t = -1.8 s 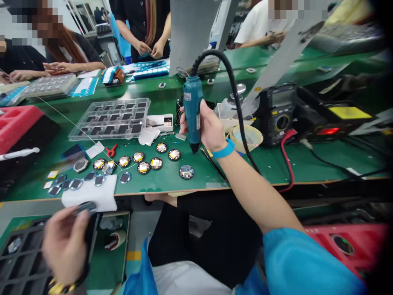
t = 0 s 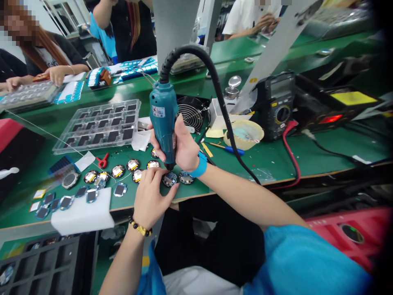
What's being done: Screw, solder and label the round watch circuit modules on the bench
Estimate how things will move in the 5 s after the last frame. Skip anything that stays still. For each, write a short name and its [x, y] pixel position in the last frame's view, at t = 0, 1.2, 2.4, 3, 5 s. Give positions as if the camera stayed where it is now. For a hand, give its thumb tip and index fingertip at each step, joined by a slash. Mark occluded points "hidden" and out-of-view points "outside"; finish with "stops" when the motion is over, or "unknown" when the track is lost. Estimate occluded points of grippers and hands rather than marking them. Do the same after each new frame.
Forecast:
teal electric screwdriver: [165, 121] [170, 117] [180, 110] [175, 114] [183, 108]
round watch circuit module: [170, 179] [175, 176] [177, 177] [178, 176] [178, 182]
left hand: [176, 183]/[170, 173] [172, 182]/[172, 184] [171, 181]/[170, 183] [174, 181]/[172, 184] [176, 196]/[175, 195]
right hand: [181, 111]/[147, 126] [183, 104]/[149, 116] [196, 90]/[162, 113] [193, 96]/[160, 129] [201, 88]/[163, 115]

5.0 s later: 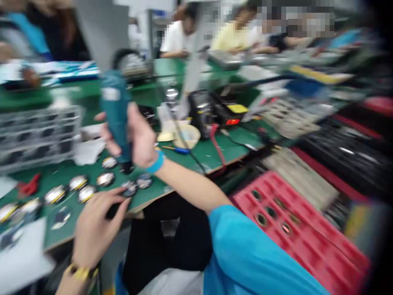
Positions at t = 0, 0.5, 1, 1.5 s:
teal electric screwdriver: [117, 116] [104, 124] [110, 124] [107, 129]
round watch circuit module: [129, 189] [138, 186] stops
left hand: [128, 205]/[127, 205] [123, 199]/[124, 201] stops
right hand: [129, 98]/[95, 124] [110, 109]/[90, 133] [118, 112]/[96, 130] [114, 118]/[89, 136]

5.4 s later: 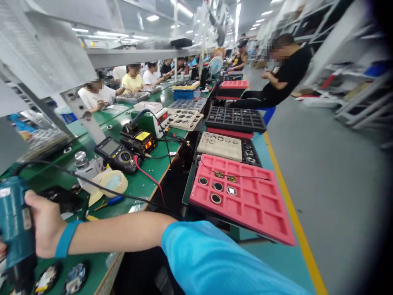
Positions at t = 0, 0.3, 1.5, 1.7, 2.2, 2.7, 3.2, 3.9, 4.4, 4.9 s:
teal electric screwdriver: hidden [28, 211] outside outside outside outside outside outside outside outside

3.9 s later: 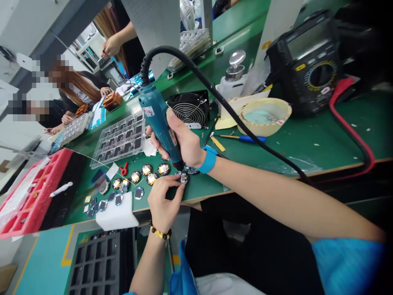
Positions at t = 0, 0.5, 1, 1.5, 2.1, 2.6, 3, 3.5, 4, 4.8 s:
teal electric screwdriver: [160, 123] [154, 132] [160, 122] [170, 120] [173, 110] [163, 118] [161, 121] [161, 123] [172, 120] [160, 123]
left hand: [182, 184]/[182, 186] [182, 183]/[182, 186] [182, 183]/[181, 185] [176, 181]/[177, 185] [179, 185]/[181, 188] [181, 184]/[184, 185] [181, 183]/[184, 185] [181, 182]/[183, 185] [177, 179]/[175, 183] [182, 183]/[183, 185]
right hand: [170, 104]/[143, 124] [160, 120]/[144, 139] [176, 101]/[148, 128] [185, 89]/[155, 115] [185, 81]/[160, 114] [172, 103]/[150, 121] [165, 109]/[153, 129] [168, 108]/[156, 135] [187, 91]/[158, 113] [167, 105]/[153, 135]

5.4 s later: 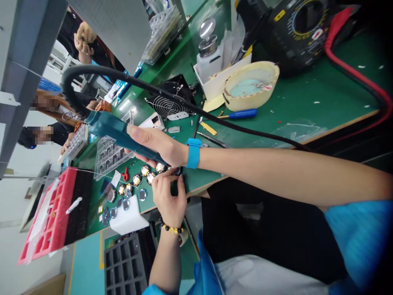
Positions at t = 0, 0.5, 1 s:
teal electric screwdriver: [123, 136] [144, 105] [147, 122]
right hand: [122, 130]/[131, 152] [150, 70]/[135, 115] [149, 86]/[136, 123]

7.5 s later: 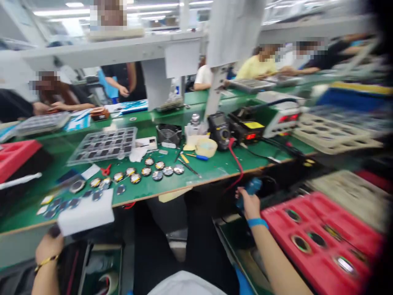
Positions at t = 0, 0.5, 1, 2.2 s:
teal electric screwdriver: [249, 191] [253, 179] hidden hidden
right hand: [237, 186]/[238, 190] [224, 196]/[231, 194] [210, 223]/[210, 217] [186, 171]/[189, 166]

